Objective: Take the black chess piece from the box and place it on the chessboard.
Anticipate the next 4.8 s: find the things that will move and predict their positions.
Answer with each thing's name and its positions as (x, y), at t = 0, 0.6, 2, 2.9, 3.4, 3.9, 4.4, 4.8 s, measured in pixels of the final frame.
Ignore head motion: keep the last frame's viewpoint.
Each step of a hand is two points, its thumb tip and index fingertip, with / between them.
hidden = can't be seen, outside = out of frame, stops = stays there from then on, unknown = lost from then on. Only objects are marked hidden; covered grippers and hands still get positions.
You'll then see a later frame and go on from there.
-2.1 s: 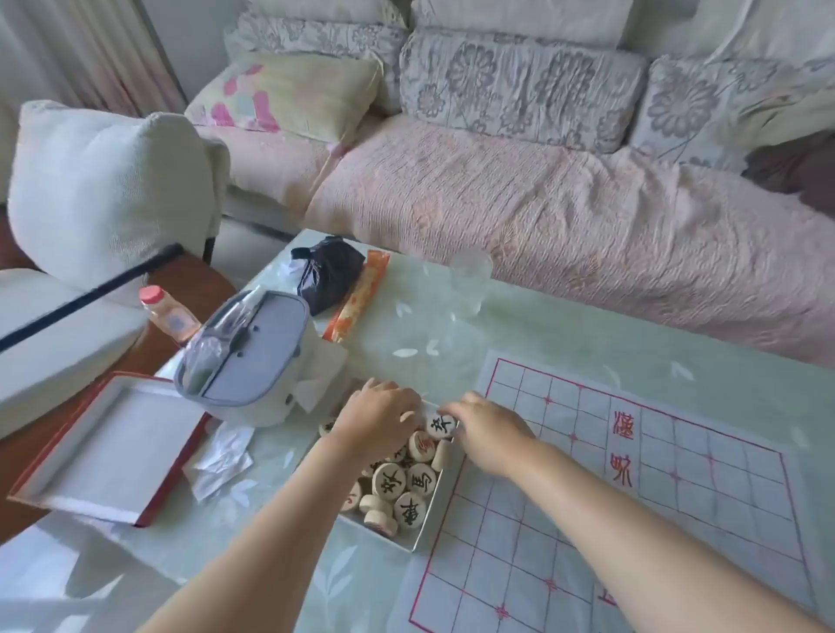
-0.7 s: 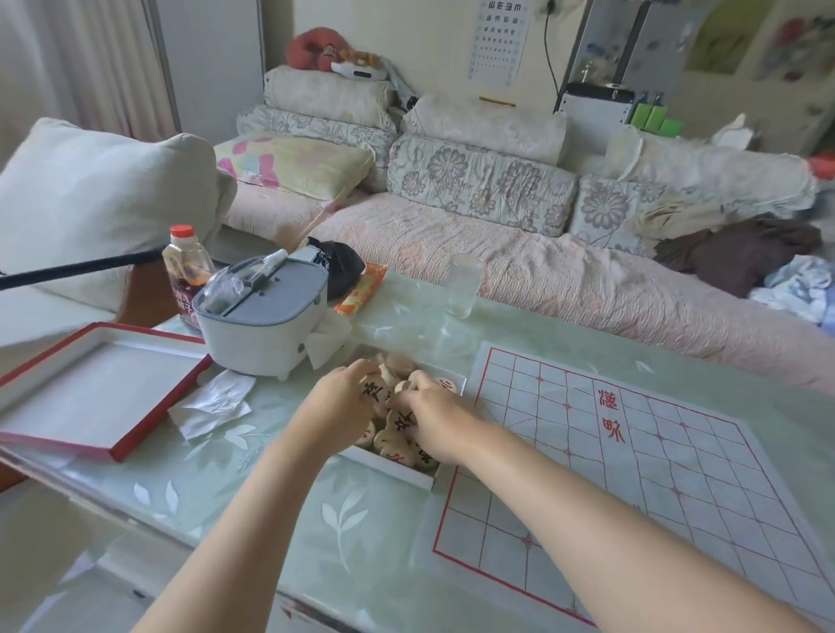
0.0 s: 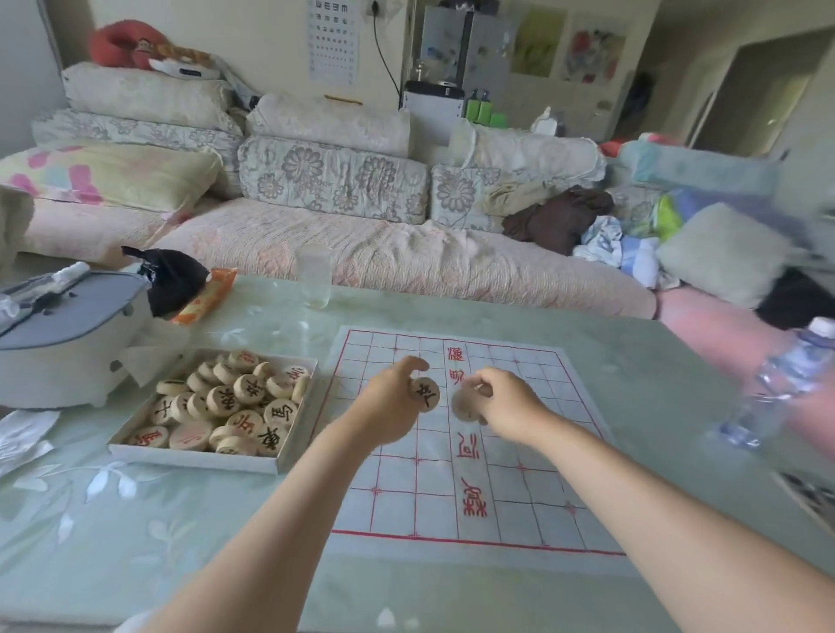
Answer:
black soldier (卒) chess piece: (466, 403) (528, 449) (522, 471) stops
black soldier (卒) chess piece: (424, 393) (465, 446) (516, 418) (510, 410) stops
black horse (马) chess piece: (280, 414) (280, 414) (280, 414) (280, 414) (290, 407) (300, 400) (310, 393) (434, 430)
left hand: (415, 393)/(429, 365) (473, 457)/(476, 429) (475, 420)/(484, 403) (475, 427)/(468, 401) (302, 382)/(317, 369) (240, 378)/(248, 360) (252, 358)/(258, 352) (400, 403)/(410, 402)
right hand: (476, 395)/(463, 386) (518, 450)/(517, 437) (513, 413)/(509, 397) (501, 406)/(496, 374) (333, 392)/(320, 384) (293, 408)/(276, 399) (314, 389)/(305, 381) (432, 417)/(424, 408)

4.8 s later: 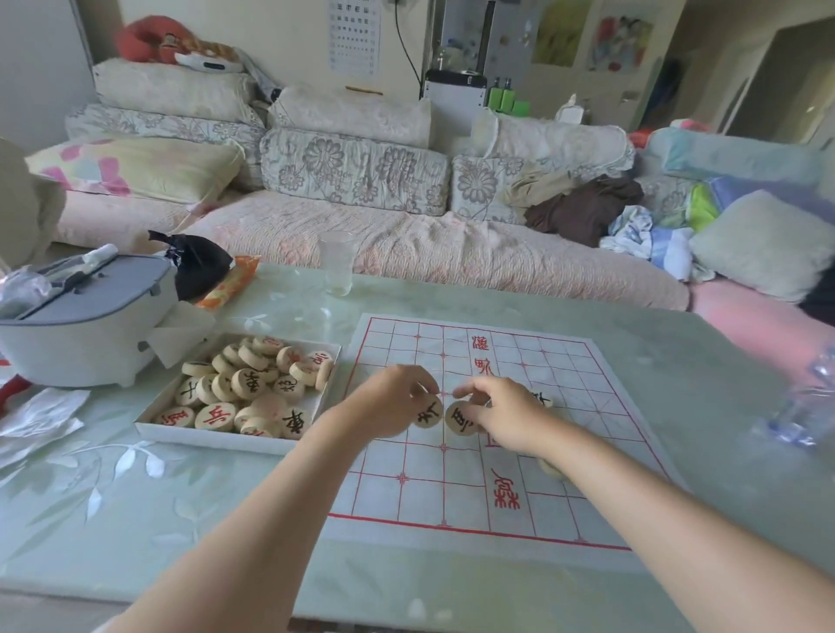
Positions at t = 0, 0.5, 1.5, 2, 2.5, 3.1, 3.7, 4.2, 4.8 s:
black horse (马) chess piece: (462, 418) (483, 428) (596, 352) stops
black soldier (卒) chess piece: (427, 412) (448, 419) (530, 347) (525, 327) (526, 332) (521, 332) stops
black elephant (象) chess piece: (248, 382) (248, 382) hidden hidden hidden hidden hidden hidden (260, 366)
left hand: (427, 389)/(438, 387) (462, 430)/(458, 402) (538, 356)/(536, 333) (535, 333)/(524, 313) (498, 349)/(493, 335) (484, 339)/(476, 326) (297, 351)/(307, 343) (248, 385)/(259, 364) (247, 365)/(261, 346)
right hand: (460, 403)/(452, 395) (471, 433)/(472, 408) (592, 350)/(597, 351) (531, 337)/(526, 322) (530, 333)/(530, 327) (502, 324)/(496, 321) (338, 357)/(326, 355) (303, 387)/(288, 366) (286, 374)/(289, 349)

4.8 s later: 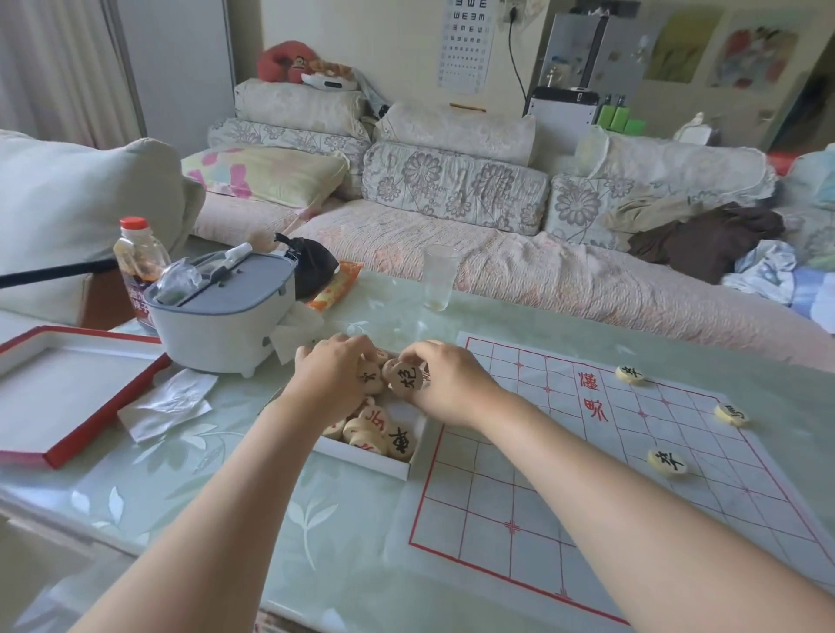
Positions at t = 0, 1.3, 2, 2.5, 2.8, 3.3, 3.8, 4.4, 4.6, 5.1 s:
black cannon (炮) chess piece: (407, 376) (689, 419) (675, 407) (667, 399) stops
black elephant (象) chess piece: (369, 377) (619, 437) (616, 412) (659, 412) (713, 424) (756, 434) (753, 437) stops
black chariot (車) chess piece: (399, 441) (399, 441) (399, 441) (399, 441) (399, 441) (399, 441) (399, 441) (399, 441) (399, 441) (354, 406)
left hand: (359, 375)/(374, 358) (639, 456)/(629, 421) (623, 431)/(620, 394) (680, 440)/(663, 400) (679, 438)/(693, 405) (694, 469)/(695, 462) (667, 447)/(670, 431) (432, 402)/(444, 388) (388, 411)/(393, 398) (370, 383)/(378, 385)
right hand: (396, 390)/(399, 365) (690, 422)/(698, 417) (668, 391)/(662, 393) (659, 412)/(660, 404) (696, 424)/(710, 415) (745, 436)/(757, 431) (710, 427)/(700, 418) (480, 408)/(466, 399) (414, 426)/(403, 419) (395, 393)/(388, 387)

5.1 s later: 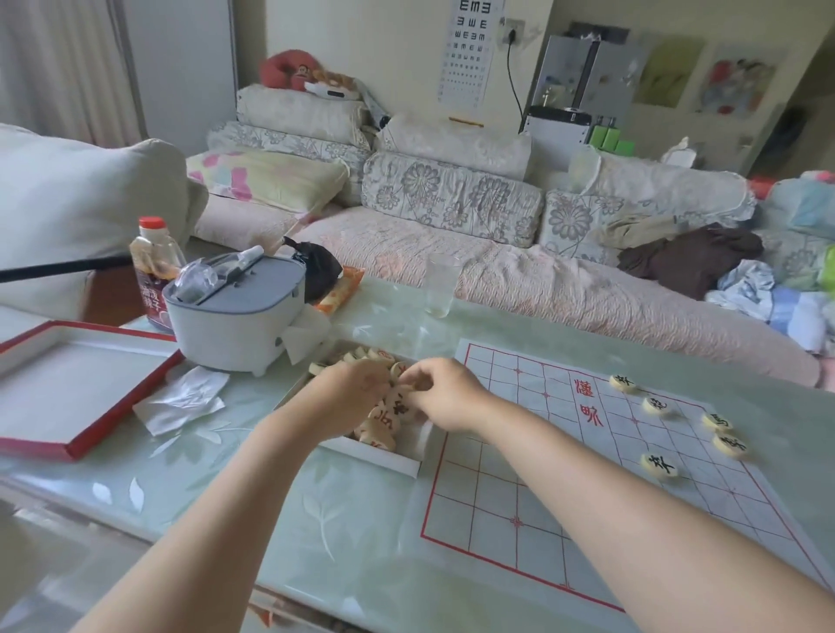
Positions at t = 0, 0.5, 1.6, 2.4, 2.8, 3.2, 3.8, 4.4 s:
black advisor (士) chess piece: (352, 391) (352, 391) (411, 386) (588, 483) (640, 469) (775, 509) hidden hidden
black chariot (車) chess piece: (368, 404) (323, 368) (389, 374) (560, 476) (611, 457) (712, 488) (747, 501) (787, 519)
left hand: (384, 382)/(391, 384) (314, 351)/(327, 347) (378, 354)/(381, 347) (563, 459)/(568, 453) (623, 478)/(609, 438) (720, 511)/(716, 469) (755, 529)/(742, 480) (767, 520)/(761, 495)
right hand: (407, 393)/(400, 386) (386, 390)/(371, 361) (414, 377)/(407, 371) (584, 487)/(578, 457) (638, 474)/(640, 456) (770, 512)/(777, 506) (786, 501)/(778, 503) (759, 534)/(761, 488)

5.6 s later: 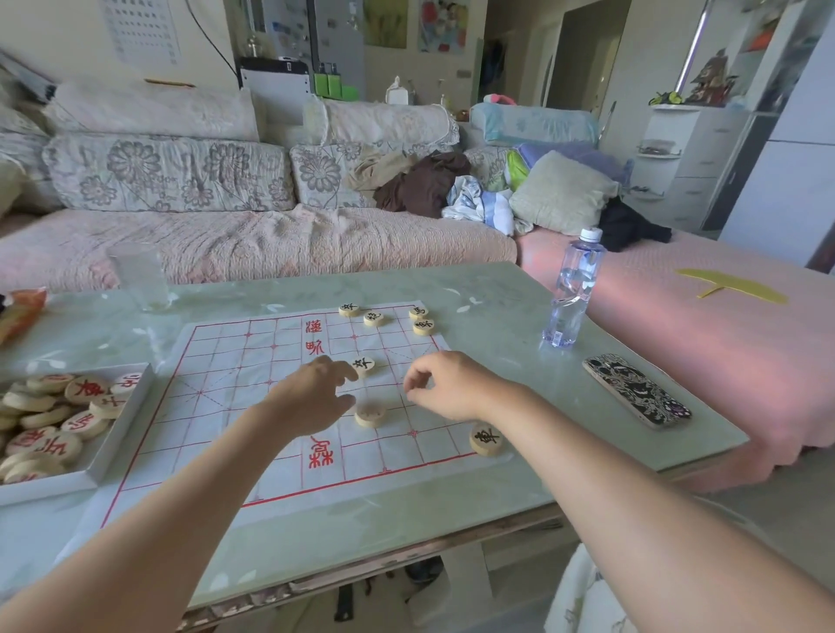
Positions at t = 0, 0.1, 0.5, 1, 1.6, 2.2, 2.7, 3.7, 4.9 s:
black cannon (炮) chess piece: hidden hidden hidden hidden (38, 408) (82, 383) (280, 377) (375, 373) (415, 428)
black general (将) chess piece: outside outside outside outside outside (24, 401) (236, 391) (302, 388) (353, 370)
left hand: (354, 390)/(358, 372) (325, 382)/(332, 365) (147, 399)/(160, 385) outside outside outside/(20, 370) (217, 373)/(235, 368) (305, 396)/(306, 368) (350, 371)/(346, 354)
right hand: (411, 393)/(407, 394) (374, 382)/(367, 382) (196, 382)/(187, 375) (31, 410)/(5, 391) (43, 422)/(10, 405) (46, 412)/(77, 382) (264, 381)/(272, 365) (365, 388)/(364, 362) (357, 366)/(354, 355)

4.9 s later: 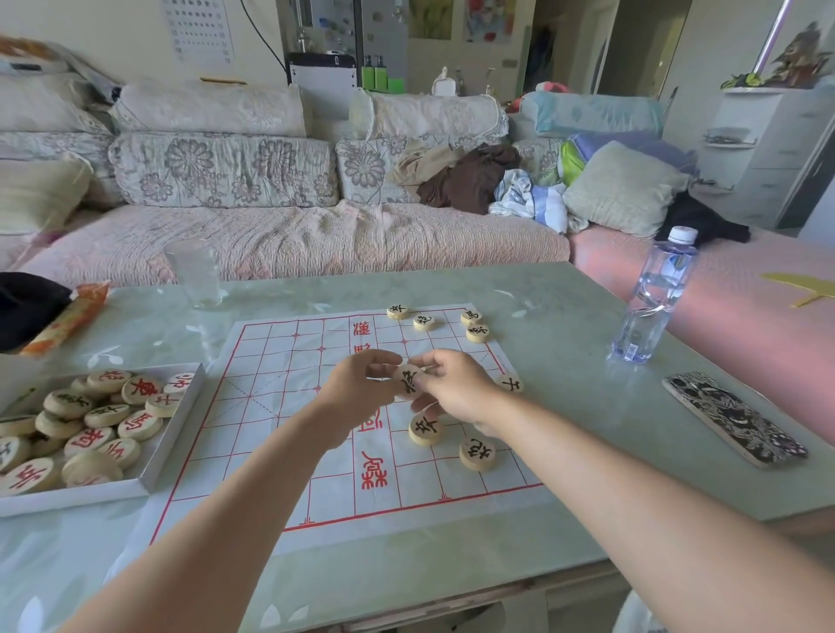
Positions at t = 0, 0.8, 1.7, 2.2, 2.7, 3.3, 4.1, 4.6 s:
black general (将) chess piece: (408, 381) (501, 359) stops
black advisor (士) chess piece: (4, 453) (4, 453) (4, 453) (4, 453) (29, 432) (58, 407) (16, 424) (147, 394)
black elephant (象) chess piece: hidden hidden hidden hidden hidden hidden (97, 404) (193, 362)
left hand: (407, 384)/(403, 364) (418, 387)/(424, 364) (333, 373)/(336, 354) (112, 412)/(128, 389) (1, 448)/(13, 408) (39, 412)/(50, 384) outside/(7, 396) (132, 384)/(147, 367)
right hand: (415, 378)/(410, 365) (493, 368)/(499, 354) (371, 365)/(369, 371) (151, 392)/(149, 391) (84, 421)/(111, 403) (40, 431)/(46, 391) (109, 411)/(81, 392) (175, 388)/(184, 355)

